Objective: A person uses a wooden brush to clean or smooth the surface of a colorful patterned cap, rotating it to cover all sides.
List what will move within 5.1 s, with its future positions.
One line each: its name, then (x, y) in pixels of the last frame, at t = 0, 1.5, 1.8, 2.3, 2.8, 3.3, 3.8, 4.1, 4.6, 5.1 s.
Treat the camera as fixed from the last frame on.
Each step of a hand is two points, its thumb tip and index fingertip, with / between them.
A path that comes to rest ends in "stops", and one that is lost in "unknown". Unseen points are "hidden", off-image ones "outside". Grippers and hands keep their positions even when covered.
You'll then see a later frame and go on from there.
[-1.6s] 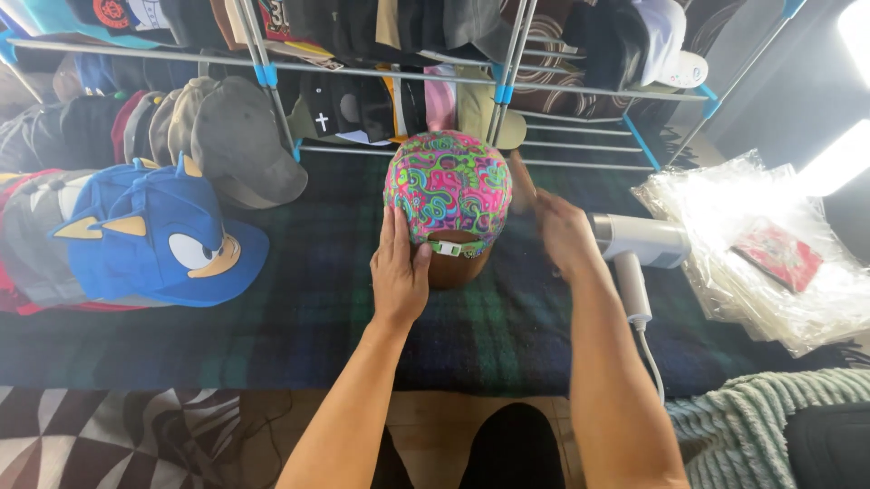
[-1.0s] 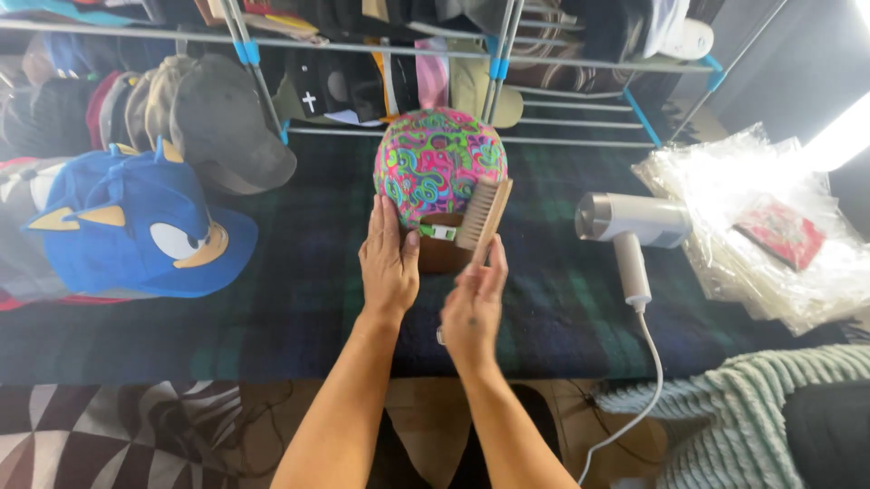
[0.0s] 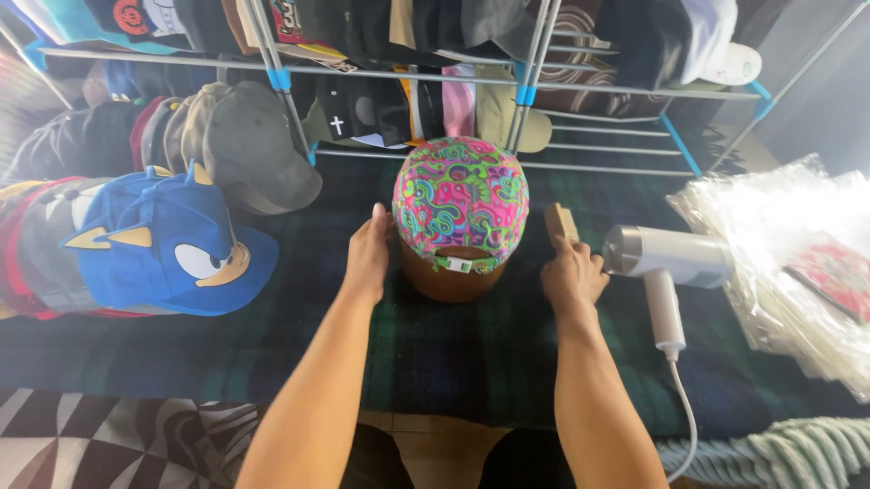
colorful patterned cap with green brim: (461, 201) (477, 160) (506, 110) (499, 38) (451, 100) (456, 190) (455, 223) (459, 230) stops
left hand: (379, 206)/(395, 214) (416, 100)/(422, 103) (403, 66)/(417, 95) (494, 105)/(500, 102) (388, 132)/(377, 79) (388, 252)/(412, 240) (361, 189)/(360, 161) (391, 169)/(420, 167) (379, 244)/(375, 237) (401, 270)/(394, 251)
right hand: (548, 265)/(554, 240) (531, 197)/(532, 179) (600, 169)/(600, 142) (486, 13)/(547, 73) (518, 127)/(520, 122) (536, 247)/(527, 234) (553, 187)/(550, 168) (540, 176)/(531, 172) (538, 232)/(540, 218) (516, 275)/(524, 246)

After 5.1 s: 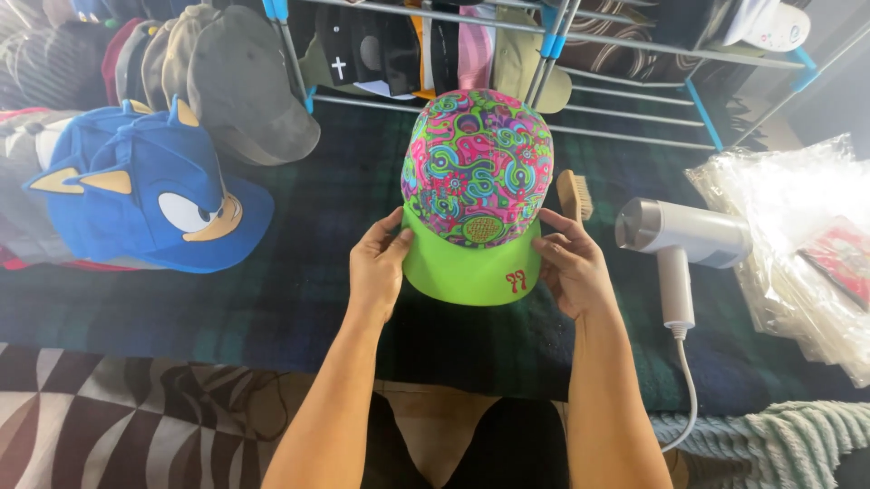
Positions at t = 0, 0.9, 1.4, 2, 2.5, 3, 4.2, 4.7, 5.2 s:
wooden brush: (574, 204) (605, 190) (575, 212) (465, 165) (474, 178) (430, 204) (362, 202) (502, 138) (562, 223)
left hand: (413, 231)/(406, 210) (428, 273)/(411, 245) (421, 277)/(402, 248) (423, 277)/(405, 247) (424, 279)/(408, 248) (419, 280)/(403, 248) (424, 281)/(408, 248) (420, 281)/(403, 248) (418, 282)/(401, 250)
right hand: (534, 243)/(544, 213) (650, 231)/(665, 207) (573, 304)/(607, 221) (509, 198)/(502, 164) (526, 224)/(523, 192) (493, 230)/(480, 198) (410, 216)/(411, 200) (535, 192)/(537, 153) (565, 246)/(558, 234)

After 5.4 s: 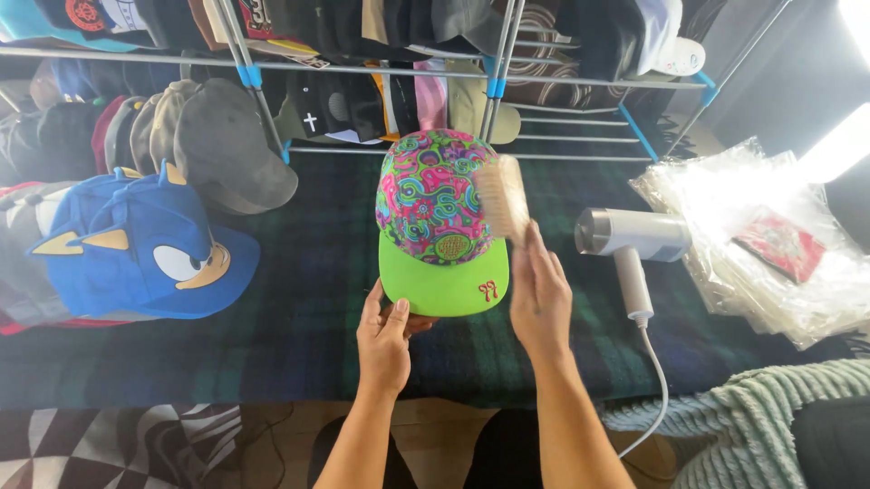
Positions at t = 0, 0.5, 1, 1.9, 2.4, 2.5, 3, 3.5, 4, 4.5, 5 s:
wooden brush: (506, 208) (519, 190) (517, 243) (539, 211) (475, 208) (518, 177) (512, 194) (420, 282) (418, 143) (374, 198) (347, 229)
left hand: (401, 305)/(383, 279) (399, 305)/(382, 281) (399, 303)/(378, 278) (400, 301)/(382, 275) (399, 304)/(380, 280) (398, 303)/(381, 279) (400, 302)/(381, 278) (439, 324)/(424, 298) (404, 171)/(395, 149) (371, 244)/(352, 208) (345, 250)/(331, 231)
right hand: (521, 256)/(529, 226) (533, 231)/(537, 208) (525, 264)/(524, 252) (544, 239)/(553, 224) (492, 251)/(496, 224) (528, 211)/(532, 189) (515, 209)/(505, 192) (448, 356)/(451, 317) (486, 264)/(495, 242) (498, 268)/(511, 242) (499, 269)/(512, 241)

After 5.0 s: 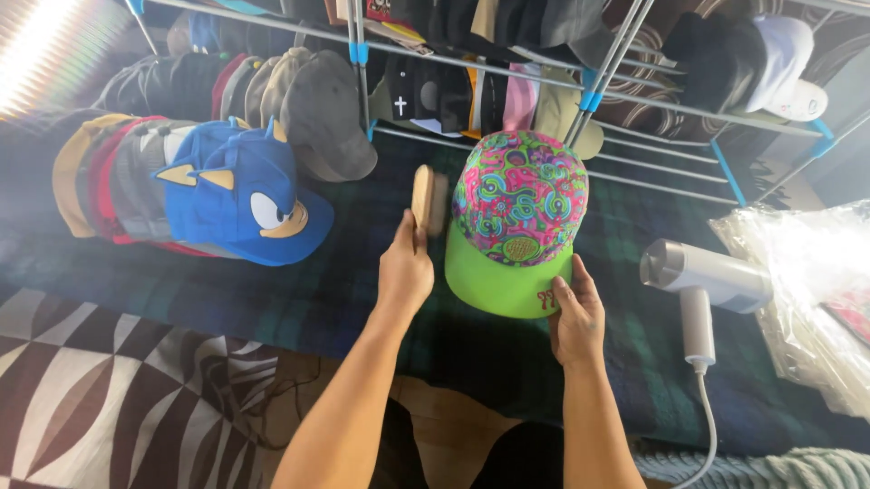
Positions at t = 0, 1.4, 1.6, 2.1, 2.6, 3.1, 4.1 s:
wooden brush: (426, 212) (433, 232) (411, 233) (557, 216) (460, 243) (582, 260) (583, 264)
left hand: (421, 230)/(408, 211) (427, 246)/(419, 232) (410, 262)/(398, 243) (461, 304)/(425, 281) (470, 290)/(469, 272) stops
right hand: (561, 281)/(579, 257) (558, 281)/(578, 260) (572, 289)/(588, 273) (567, 276)/(579, 242) (486, 266)/(475, 254) (607, 289)/(612, 267) (608, 282)/(617, 274)

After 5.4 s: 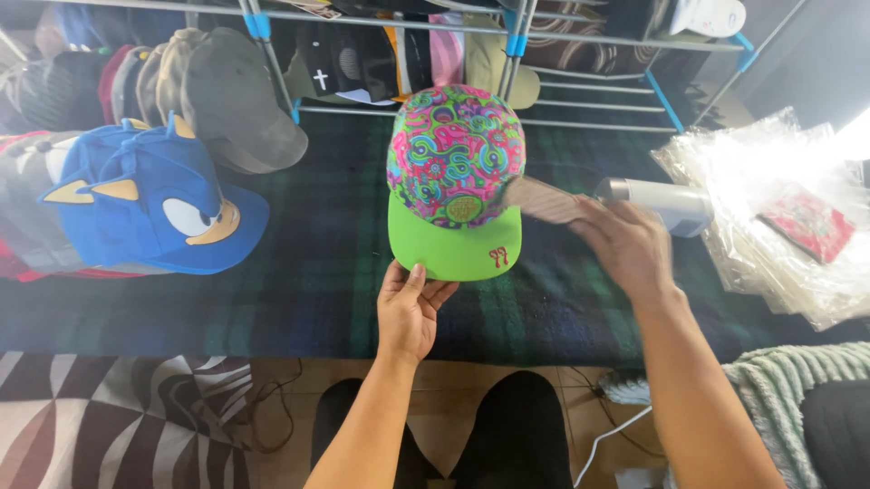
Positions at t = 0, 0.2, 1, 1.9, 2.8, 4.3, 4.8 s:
wooden brush: (553, 204) (494, 207) (561, 185) (586, 226) (502, 258) (514, 225) (475, 139)
left hand: (418, 265)/(415, 249) (417, 264)/(415, 250) (415, 264)/(412, 248) (388, 262)/(400, 238) (399, 265)/(398, 243) (407, 263)/(400, 240) (408, 264)/(401, 241)
right hand: (573, 223)/(578, 211) (536, 229)/(540, 221) (573, 216)/(581, 206) (603, 264)/(606, 242) (529, 278)/(527, 267) (542, 235)/(538, 215) (511, 177)/(508, 164)

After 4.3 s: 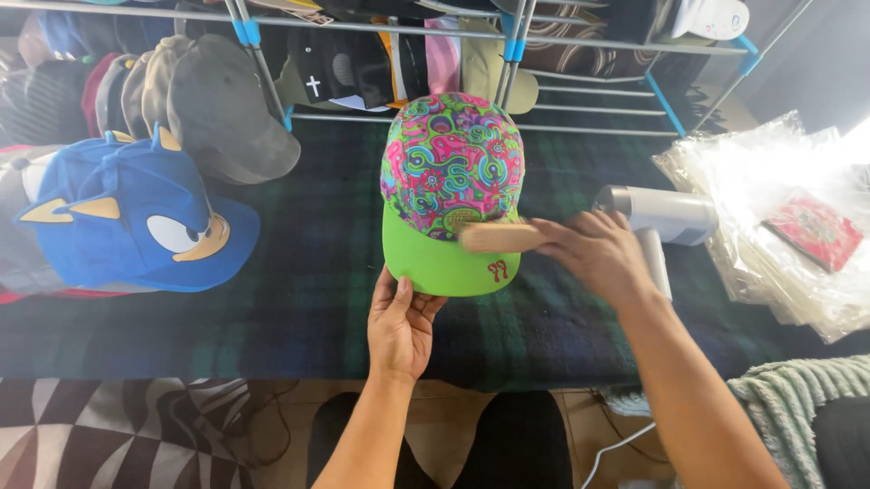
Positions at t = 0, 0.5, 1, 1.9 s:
wooden brush: (513, 238) (471, 151) (544, 201) (538, 150)
right hand: (542, 249)/(537, 228) (509, 190)/(506, 176) (555, 240)/(542, 239) (555, 187)/(542, 190)

